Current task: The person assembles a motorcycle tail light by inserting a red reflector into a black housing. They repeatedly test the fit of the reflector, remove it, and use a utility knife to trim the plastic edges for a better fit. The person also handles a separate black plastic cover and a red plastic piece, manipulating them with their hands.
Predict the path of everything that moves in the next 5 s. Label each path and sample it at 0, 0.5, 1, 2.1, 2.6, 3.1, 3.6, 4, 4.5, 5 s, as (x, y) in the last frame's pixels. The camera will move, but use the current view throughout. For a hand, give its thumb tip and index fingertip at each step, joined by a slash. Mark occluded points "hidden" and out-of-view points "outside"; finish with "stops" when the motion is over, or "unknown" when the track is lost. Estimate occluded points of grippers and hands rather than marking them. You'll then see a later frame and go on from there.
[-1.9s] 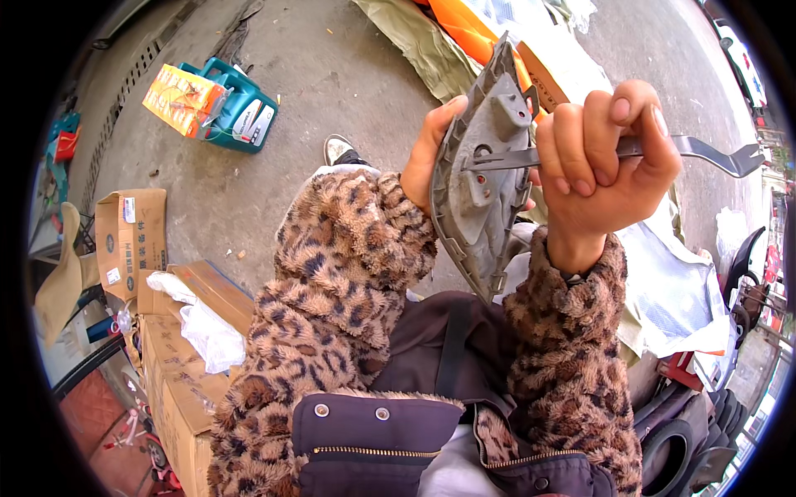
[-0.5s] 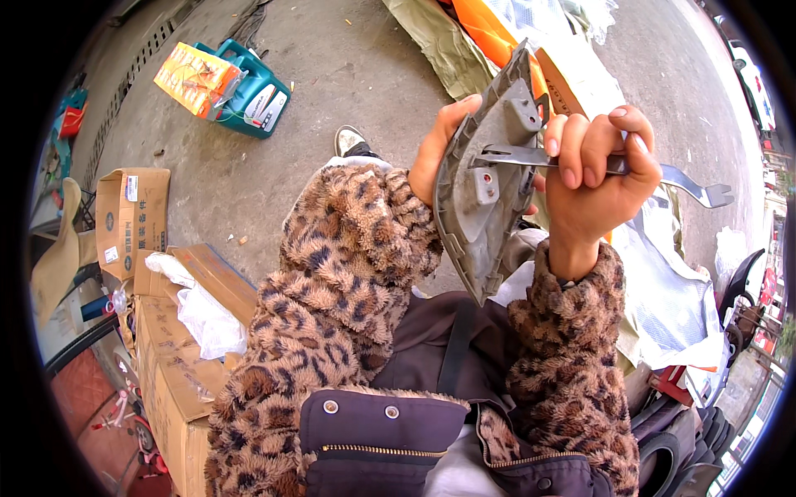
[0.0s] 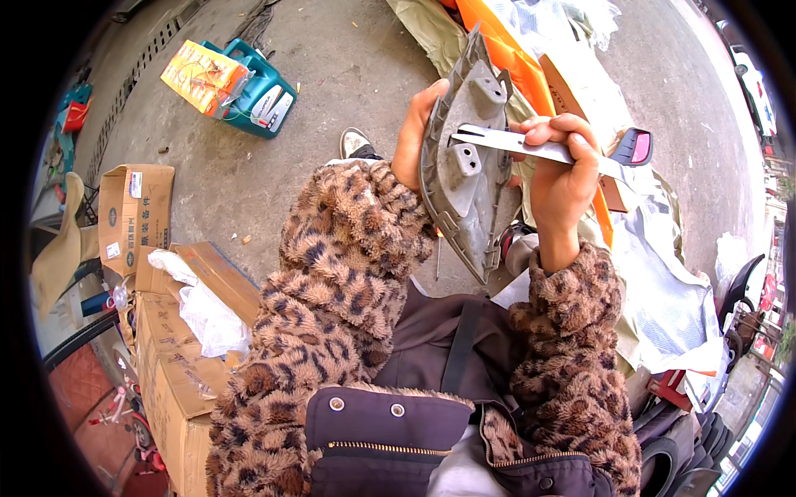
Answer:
dusty gray-black reflector housing: (468, 155) (464, 141) (453, 98) (535, 68) (529, 66) (505, 57) (494, 57) (492, 57) (483, 71) (447, 83)
metal forked pry tool: (545, 149) (647, 168) (489, 131) (586, 168) (582, 162) (566, 160) (565, 158) (565, 158) (521, 129) (480, 150)
worn dark red reflector: hidden hidden (431, 116) (433, 114) (431, 112) (432, 112) (424, 115) (425, 115) (416, 115) (400, 118)
left hand: (434, 76)/(504, 91) (411, 77)/(475, 88) (382, 62)/(441, 69) (403, 56)/(459, 53) (406, 54)/(463, 51) (403, 53)/(457, 69) (398, 52)/(451, 75) (398, 53)/(451, 73) (396, 65)/(432, 68) (388, 74)/(416, 75)
right hand: (579, 138)/(555, 116) (636, 128)/(607, 113) (489, 158)/(501, 143) (570, 136)/(555, 146) (567, 134)/(551, 142) (552, 131)/(537, 143) (549, 135)/(531, 148) (547, 134)/(530, 147) (509, 142)/(517, 130) (475, 159)/(486, 144)

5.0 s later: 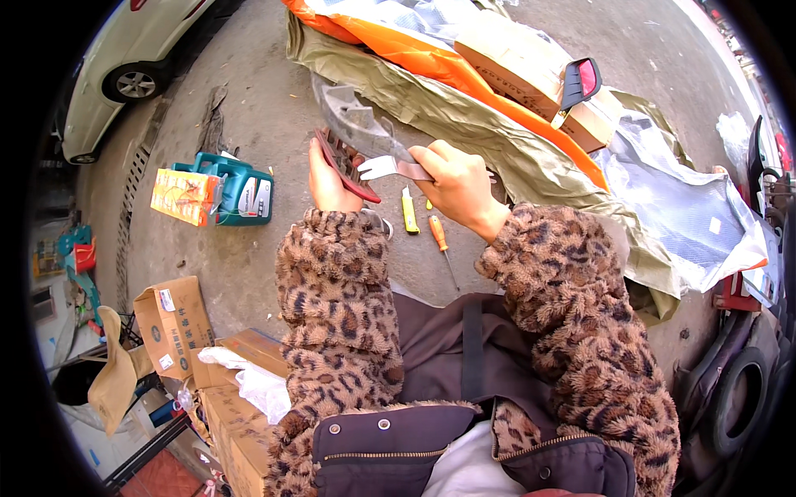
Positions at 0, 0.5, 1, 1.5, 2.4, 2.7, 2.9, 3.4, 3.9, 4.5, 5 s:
dusty gray-black reflector housing: (358, 124) (410, 118) (411, 166) (414, 172) stops
metal forked pry tool: (404, 169) (456, 152) (439, 179) (448, 182) (465, 182) stops
worn dark red reflector: (345, 168) (286, 157) (331, 230) (339, 226) (324, 196) stops
clean black reflector housing: (578, 83) (578, 83) (578, 83) (578, 83) (593, 85) (579, 45) (493, 1) (347, 130) (384, 119) (409, 104) (450, 73)
bright red reflector: (587, 77) (587, 77) (587, 77) (587, 77) (604, 78) (587, 37) (487, 2) (362, 131) (386, 116) (390, 135) (335, 127)
left hand: (314, 139)/(339, 126) (260, 131)/(279, 124) (316, 203)/(324, 208) (330, 211)/(311, 213) (332, 213)/(351, 196) (380, 140)/(393, 130) (387, 30)/(425, 38) (320, 109)/(369, 87) (348, 105)/(384, 95) (355, 105)/(394, 108) (305, 99)/(342, 96)
right hand: (412, 176)/(413, 159) (443, 145)/(446, 156) (434, 192)/(434, 202) (453, 195)/(460, 197) (602, 94)/(617, 108) (592, 57)/(599, 63) (525, 36)/(534, 24) (423, 184)/(391, 141) (430, 180)/(413, 127) (481, 134)/(474, 98) (518, 101)/(519, 74)

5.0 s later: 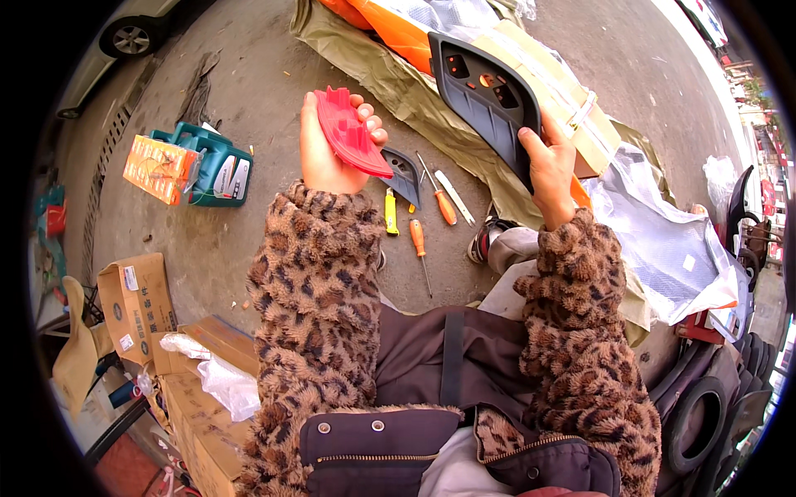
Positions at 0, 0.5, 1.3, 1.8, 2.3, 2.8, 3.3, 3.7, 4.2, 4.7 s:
dusty gray-black reflector housing: (402, 174) (402, 174) (402, 174) (388, 176) (386, 59) (350, 92) (304, 101) (313, 106) (328, 96) (379, 120)
clean black reflector housing: (489, 102) (506, 92) (520, 78) stops
bright red reflector: (350, 132) (252, 158) (299, 137) (335, 127) (331, 143) (356, 187) (346, 162) (357, 163) (423, 143) (406, 119)
left hand: (313, 93)/(354, 97) (231, 126)/(264, 115) (265, 105)/(304, 105) (300, 99)/(344, 102) (321, 106)/(351, 113) (365, 111)/(381, 125) (321, 109)/(343, 124) (327, 113)/(340, 115) (362, 120)/(358, 125) (394, 137)/(402, 139)
right hand: (524, 129)/(527, 103) (528, 107)/(527, 100) (561, 104)/(578, 102) (409, 200)/(416, 201) (422, 96)/(416, 99) (435, 124)/(428, 112) (370, 195)/(375, 150) (377, 186)/(373, 149) (459, 152)/(441, 128) (444, 132)/(438, 104)

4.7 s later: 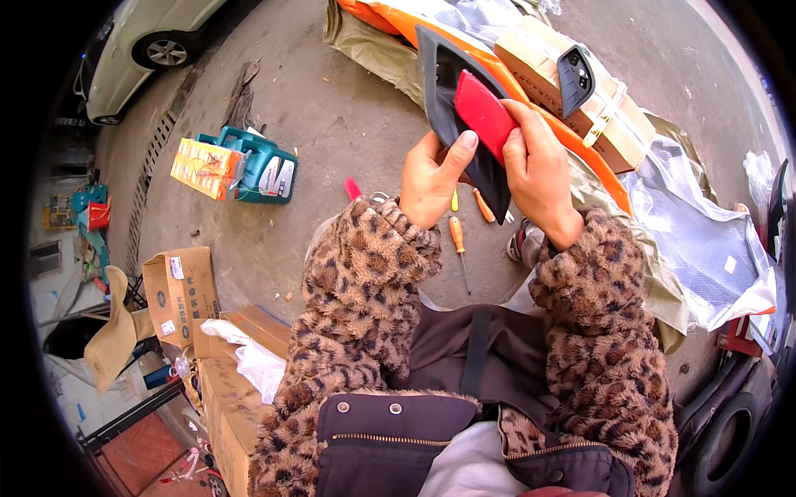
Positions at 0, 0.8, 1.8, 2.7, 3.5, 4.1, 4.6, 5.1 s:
dusty gray-black reflector housing: (458, 114) (504, 128) (481, 147) (453, 164) (462, 162) (450, 134) (447, 136) (484, 153)
bright red reflector: (485, 114) (486, 103) (479, 104) (436, 133) (449, 132) (452, 121) (453, 126) (478, 106)
left hand: (470, 132)/(474, 134) (480, 146)/(482, 147) (476, 144)/(480, 141) (399, 118)/(393, 112) (422, 120)/(409, 105) (420, 121)/(428, 109) (401, 120)/(425, 105) (423, 124)/(423, 104)
right hand: (515, 129)/(509, 102) (503, 124)/(509, 105) (496, 135)/(501, 122) (512, 146)/(493, 134) (496, 159)/(494, 147) (518, 161)/(509, 137) (513, 167)/(508, 149) (513, 138)/(512, 127)

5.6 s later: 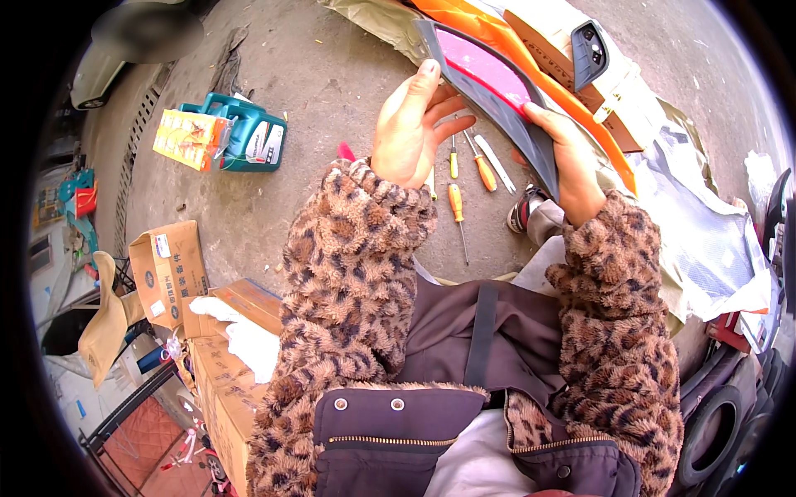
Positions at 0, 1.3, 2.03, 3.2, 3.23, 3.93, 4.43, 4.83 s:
dusty gray-black reflector housing: (493, 97) (469, 130) (517, 112) (253, 124) (251, 125) (289, 143) (243, 156) (324, 93)
worn dark red reflector: (346, 152) (346, 152) (346, 152) (346, 152) (346, 152) (335, 113) (329, 87) (332, 11)
bright red reflector: (485, 71) (481, 111) (520, 164) (677, 140) (676, 140) (673, 132) (668, 124) (668, 124)
left hand: (426, 63)/(456, 67) (443, 74)/(461, 84) (509, 155)/(521, 94) (144, 182)/(162, 125) (143, 182)/(160, 128) (176, 172)/(198, 133) (172, 203)/(186, 170) (235, 116)/(266, 72)
right hand: (532, 104)/(518, 110) (480, 139)/(499, 94) (525, 93)/(506, 84) (677, 126)/(692, 134) (684, 124)/(699, 132) (366, 162)/(372, 156) (364, 107)/(358, 93) (472, 62)/(429, 4)

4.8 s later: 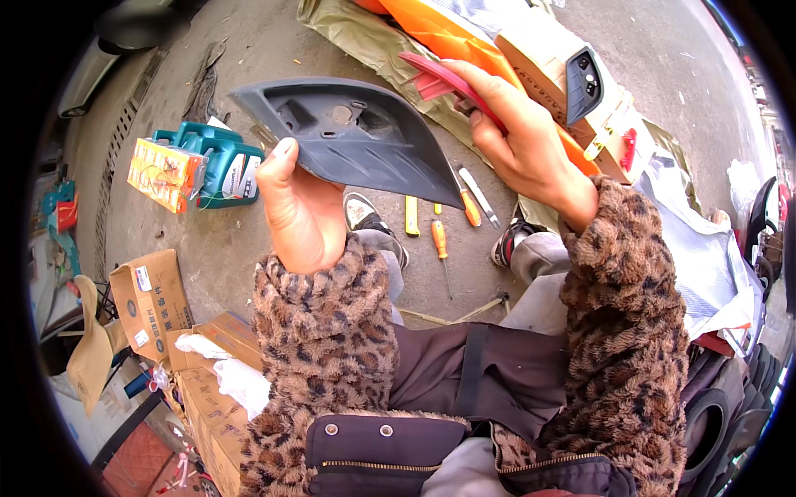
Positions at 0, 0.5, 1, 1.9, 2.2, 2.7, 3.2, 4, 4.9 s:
dusty gray-black reflector housing: (351, 134) (446, 174) (443, 182) (444, 186) (448, 187) (436, 187) (428, 185) (431, 171) (404, 186)
worn dark red reflector: (450, 87) (519, 208) (482, 198) (460, 191) (455, 194) (434, 195) (416, 184) (426, 167) (435, 165)
left hand: (271, 144)/(294, 108) (415, 164)/(432, 134) (413, 164)/(433, 135) (389, 157)/(430, 139) (372, 153)/(419, 136) (389, 147)/(406, 132) (401, 150)/(402, 137) (409, 152)/(400, 133) (378, 142)/(377, 140)
right hand: (472, 116)/(445, 66) (500, 188)/(481, 134) (495, 183)/(472, 141) (467, 191)/(481, 135) (467, 193)/(493, 122) (463, 202)/(477, 139) (461, 190)/(467, 157) (464, 172)/(468, 149) (423, 194)/(426, 158)

